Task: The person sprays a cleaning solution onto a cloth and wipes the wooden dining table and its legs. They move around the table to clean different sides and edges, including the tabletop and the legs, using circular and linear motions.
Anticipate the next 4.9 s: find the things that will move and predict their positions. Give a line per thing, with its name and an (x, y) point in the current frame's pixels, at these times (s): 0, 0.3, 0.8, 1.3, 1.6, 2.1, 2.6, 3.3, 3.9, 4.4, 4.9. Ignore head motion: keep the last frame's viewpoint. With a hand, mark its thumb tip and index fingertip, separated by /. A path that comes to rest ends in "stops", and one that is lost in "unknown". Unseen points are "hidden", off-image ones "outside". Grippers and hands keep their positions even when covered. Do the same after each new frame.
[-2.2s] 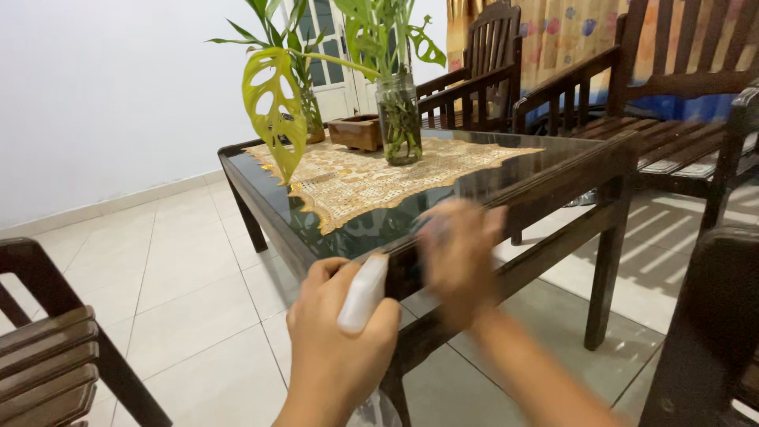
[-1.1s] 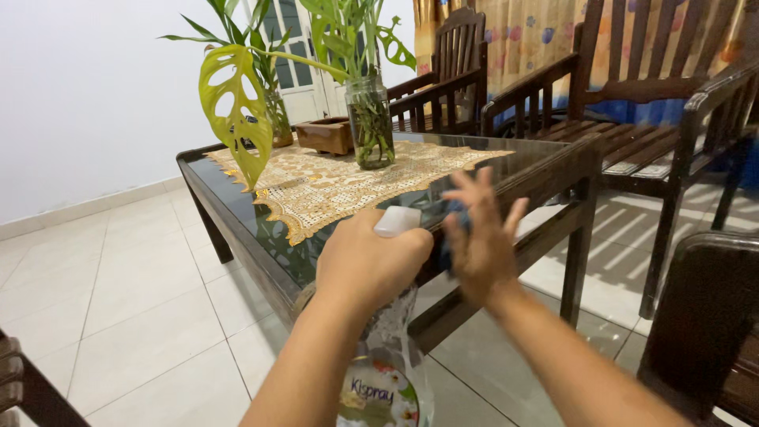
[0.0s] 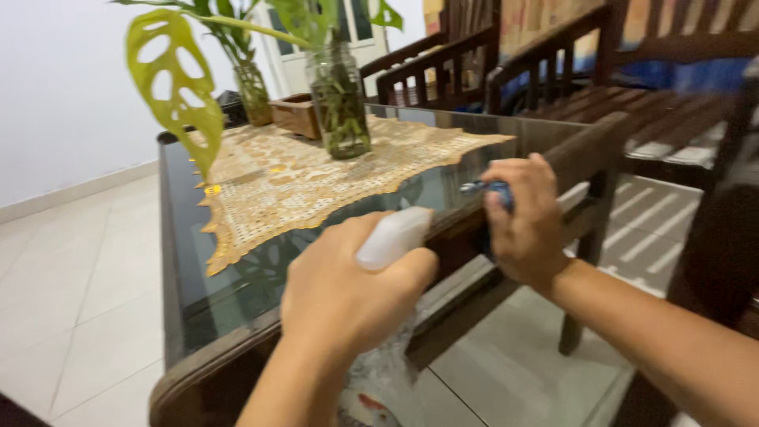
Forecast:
clear Kispray spray bottle: (382, 350) (392, 344) (398, 355) (419, 337) (452, 304) (475, 277) (483, 271) (498, 259) (497, 256) (496, 258) (494, 262)
blue patterned cloth: (493, 208) (478, 213) (519, 196) (539, 185) (505, 218) (527, 189) (538, 184) (580, 160) (566, 150) (613, 115) (609, 116)
left hand: (424, 256)/(403, 224) (430, 241)/(401, 210) (437, 250)/(405, 213) (455, 244)/(453, 231) (496, 214)/(497, 224) (520, 185)/(522, 201) (522, 189)/(524, 203) (538, 197)/(531, 198) (539, 200)/(531, 174) (543, 203)/(551, 181) (541, 201)/(530, 167)
right hand: (491, 191)/(488, 176) (473, 193)/(468, 183) (513, 159)/(508, 162) (534, 148)/(526, 155) (497, 197)/(490, 195) (534, 164)/(524, 161) (547, 157)/(542, 150) (572, 131)/(565, 129) (577, 137)/(583, 106) (617, 118)/(612, 115) (626, 98)/(633, 85)

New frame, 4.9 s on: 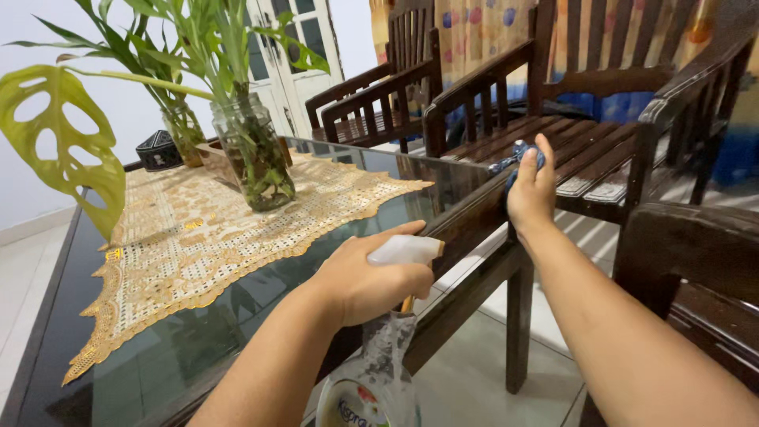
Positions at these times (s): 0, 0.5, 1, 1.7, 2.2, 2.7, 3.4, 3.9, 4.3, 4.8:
clear Kispray spray bottle: (382, 353) (386, 387) outside outside outside outside hidden outside outside outside
blue patterned cloth: (519, 164) (479, 280) outside outside outside outside hidden hidden outside outside
left hand: (422, 285)/(425, 236) (422, 299)/(411, 239) outside outside outside outside unknown
right hand: (531, 148)/(538, 133) (486, 271)/(486, 264) (408, 387)/(384, 413) outside outside outside outside outside outside outside

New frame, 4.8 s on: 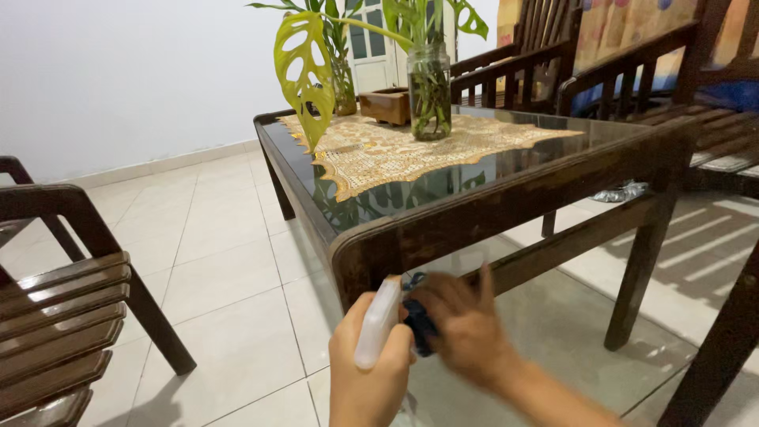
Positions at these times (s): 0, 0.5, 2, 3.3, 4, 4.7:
clear Kispray spray bottle: (382, 356) (399, 359) (421, 368) (449, 371) (473, 342) (523, 323)
blue patterned cloth: (417, 318) (423, 308) (447, 298) (468, 322) (534, 272) (550, 253)
left hand: (402, 320)/(404, 304) (418, 328)/(420, 317) (440, 340)/(433, 315) (469, 338)/(442, 285) (496, 318)/(458, 280) (541, 273)/(525, 247)
right hand: (428, 333)/(418, 298) (426, 326)/(418, 289) (451, 324)/(446, 274) (478, 321)/(460, 286) (528, 275)/(525, 245) (547, 253)/(558, 226)

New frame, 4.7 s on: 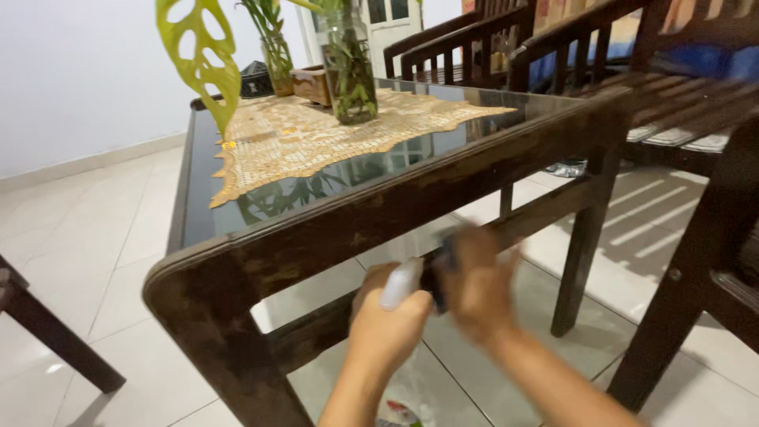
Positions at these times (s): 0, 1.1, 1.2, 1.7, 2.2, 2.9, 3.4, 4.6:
clear Kispray spray bottle: (400, 356) (419, 358) (420, 357) (446, 337) (459, 324) (478, 311) (481, 308) (484, 290)
blue patterned cloth: (444, 267) (430, 268) (449, 279) (473, 261) (515, 234) (509, 225) (521, 213) (549, 232)
left hand: (421, 296)/(411, 263) (432, 292)/(419, 262) (432, 293)/(417, 266) (465, 267)/(442, 252) (483, 253)/(465, 246) (498, 240)/(479, 233) (503, 241)/(484, 237) (506, 242)/(485, 226)
right hand: (441, 267)/(452, 235) (443, 301)/(434, 255) (462, 286)/(448, 244) (490, 266)/(473, 229) (526, 237)/(515, 201) (516, 223)/(527, 198) (546, 219)/(545, 210) (579, 207)/(587, 197)

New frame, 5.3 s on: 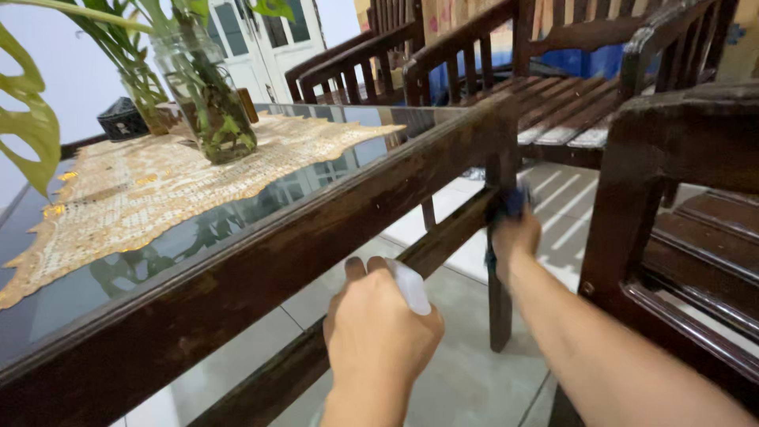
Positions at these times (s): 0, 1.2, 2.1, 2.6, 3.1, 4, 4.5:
clear Kispray spray bottle: (401, 314) outside outside hidden hidden hidden hidden
blue patterned cloth: (505, 213) (435, 414) outside outside outside outside outside
left hand: (415, 302)/(392, 278) outside outside unknown
right hand: (509, 203)/(513, 185) (426, 348)/(412, 359) outside outside outside outside outside

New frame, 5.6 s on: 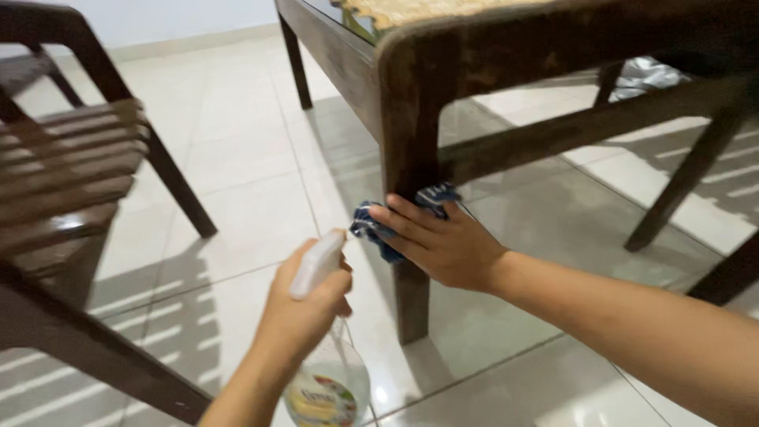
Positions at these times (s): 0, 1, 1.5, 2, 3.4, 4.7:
clear Kispray spray bottle: (325, 338) (337, 356) (333, 369) (350, 356) (350, 363) (327, 380)
blue patterned cloth: (397, 222) (403, 239) (402, 265) (411, 273) (410, 295) (365, 279)
left hand: (345, 268)/(347, 257) (351, 293)/(349, 282) (349, 313)/(348, 304) (363, 298)/(362, 287) (357, 303)/(353, 295) (336, 307)/(332, 299)
right hand: (422, 238)/(389, 222) (417, 274)/(386, 259) (418, 285)/(399, 275) (416, 292)/(408, 279) (419, 297)/(414, 292) (389, 298)/(383, 287)

